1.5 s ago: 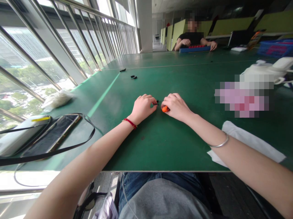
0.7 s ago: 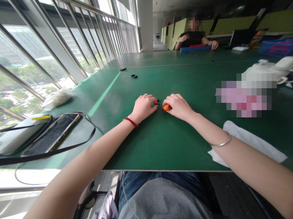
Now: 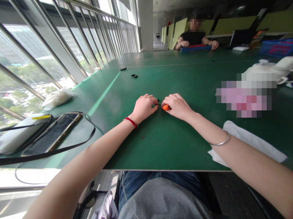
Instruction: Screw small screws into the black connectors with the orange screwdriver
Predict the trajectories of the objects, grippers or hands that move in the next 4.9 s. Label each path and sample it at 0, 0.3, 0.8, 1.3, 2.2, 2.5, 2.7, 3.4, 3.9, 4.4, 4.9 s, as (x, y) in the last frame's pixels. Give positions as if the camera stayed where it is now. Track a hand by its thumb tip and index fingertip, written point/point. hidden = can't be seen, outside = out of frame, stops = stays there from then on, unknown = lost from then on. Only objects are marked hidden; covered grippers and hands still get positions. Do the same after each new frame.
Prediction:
orange and black screwdriver: (166, 107) (168, 104) (168, 105) (174, 97) (179, 92) (186, 91) (190, 91) (186, 93) (182, 90) (176, 84) (180, 85)
thin black connector strip: hidden (162, 105) (160, 105) (154, 96) (153, 99) (161, 104) stops
small black connector block: (158, 101) (158, 101) (158, 101) (158, 101) (156, 100) (164, 105) stops
left hand: (156, 106)/(157, 106) (159, 107)/(160, 107) (160, 107)/(160, 107) (156, 98)/(155, 98) (156, 101)/(155, 100) (162, 106)/(163, 105) (164, 108)/(165, 107) stops
right hand: (167, 107)/(164, 108) (168, 105)/(164, 106) (168, 105)/(163, 106) (167, 96)/(165, 94) (170, 90)/(171, 92) (184, 81)/(186, 90) (189, 80)/(190, 90) (183, 84)/(187, 93) (178, 82)/(182, 91) (165, 72)/(174, 79) (177, 69)/(182, 79)

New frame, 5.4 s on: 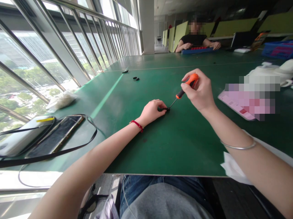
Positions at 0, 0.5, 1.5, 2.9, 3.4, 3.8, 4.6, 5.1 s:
orange and black screwdriver: (184, 90) (184, 93) (182, 98) (182, 99) (181, 96) (180, 93) (182, 97) (183, 99)
right hand: (178, 84)/(184, 85) (177, 93)/(180, 88) (175, 94)/(176, 95) (174, 94)/(176, 97) (176, 95)/(177, 91) (176, 97)/(177, 87) (175, 96)/(177, 87) (175, 94)/(176, 92)

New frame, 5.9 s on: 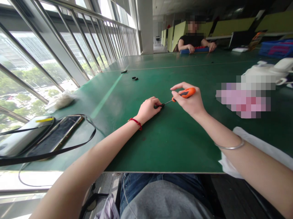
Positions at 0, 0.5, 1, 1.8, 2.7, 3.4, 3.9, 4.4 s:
right hand: (172, 93)/(173, 93) (173, 93)/(177, 80) (173, 92)/(174, 90) (173, 95)/(173, 93) (171, 95)/(173, 89) (171, 96)/(173, 88) (170, 96)/(172, 94) (171, 95)/(174, 84)

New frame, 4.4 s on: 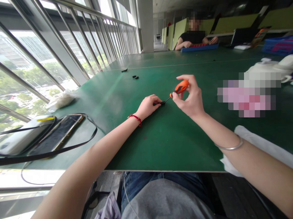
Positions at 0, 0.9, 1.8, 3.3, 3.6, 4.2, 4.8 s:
orange and black screwdriver: (177, 91) (180, 97) (180, 92) (182, 96) (179, 91) (180, 97) (180, 97)
right hand: (172, 94)/(175, 83) (172, 93)/(173, 93) (173, 93)/(175, 86) (178, 90)/(180, 99) (174, 92)/(177, 86) (172, 93)/(174, 92) (171, 94)/(174, 93)

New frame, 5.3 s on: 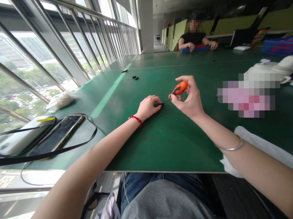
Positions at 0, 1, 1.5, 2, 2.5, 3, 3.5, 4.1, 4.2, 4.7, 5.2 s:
orange and black screwdriver: (176, 91) (176, 100) (174, 101) stops
thin black connector strip: (159, 104) (157, 99) (158, 97) (160, 104) (164, 101) (167, 103) (166, 104) (165, 103) (165, 103) stops
left hand: (160, 106)/(161, 106) (159, 101)/(160, 101) (161, 99)/(160, 99) (159, 105)/(162, 105) (163, 104)/(162, 103) (155, 107)/(157, 109) (157, 106)/(157, 108) (161, 103)/(160, 105) stops
right hand: (171, 96)/(173, 85) (170, 102)/(169, 100) (169, 104)/(167, 101) (170, 104)/(167, 102) (167, 106)/(164, 102) (169, 105)/(167, 104) (169, 106)/(167, 105) (167, 106)/(166, 104) (167, 105)/(166, 104) (167, 104)/(167, 103) (165, 104)/(165, 103)

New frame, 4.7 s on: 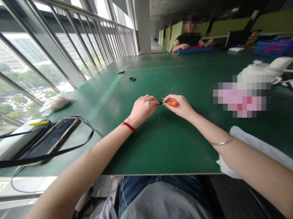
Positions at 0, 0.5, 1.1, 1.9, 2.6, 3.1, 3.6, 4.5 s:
orange and black screwdriver: (170, 102) (169, 102) (170, 102) (171, 105) (170, 104) (171, 102) (175, 98) (174, 99)
thin black connector strip: (161, 103) (161, 102) (159, 103) (163, 106) (162, 104) (159, 103) (154, 98) (156, 100)
left hand: (158, 106)/(158, 105) (158, 104)/(158, 106) (159, 104)/(159, 104) (157, 111)/(157, 113) (158, 104)/(158, 106) (161, 105)/(161, 103) (156, 100)/(156, 100) (158, 101)/(158, 101)
right hand: (164, 105)/(164, 104) (162, 105)/(162, 105) (162, 106)/(161, 105) (166, 107)/(165, 106) (164, 107)/(163, 106) (164, 105)/(163, 104) (170, 100)/(168, 98) (168, 102)/(167, 101)

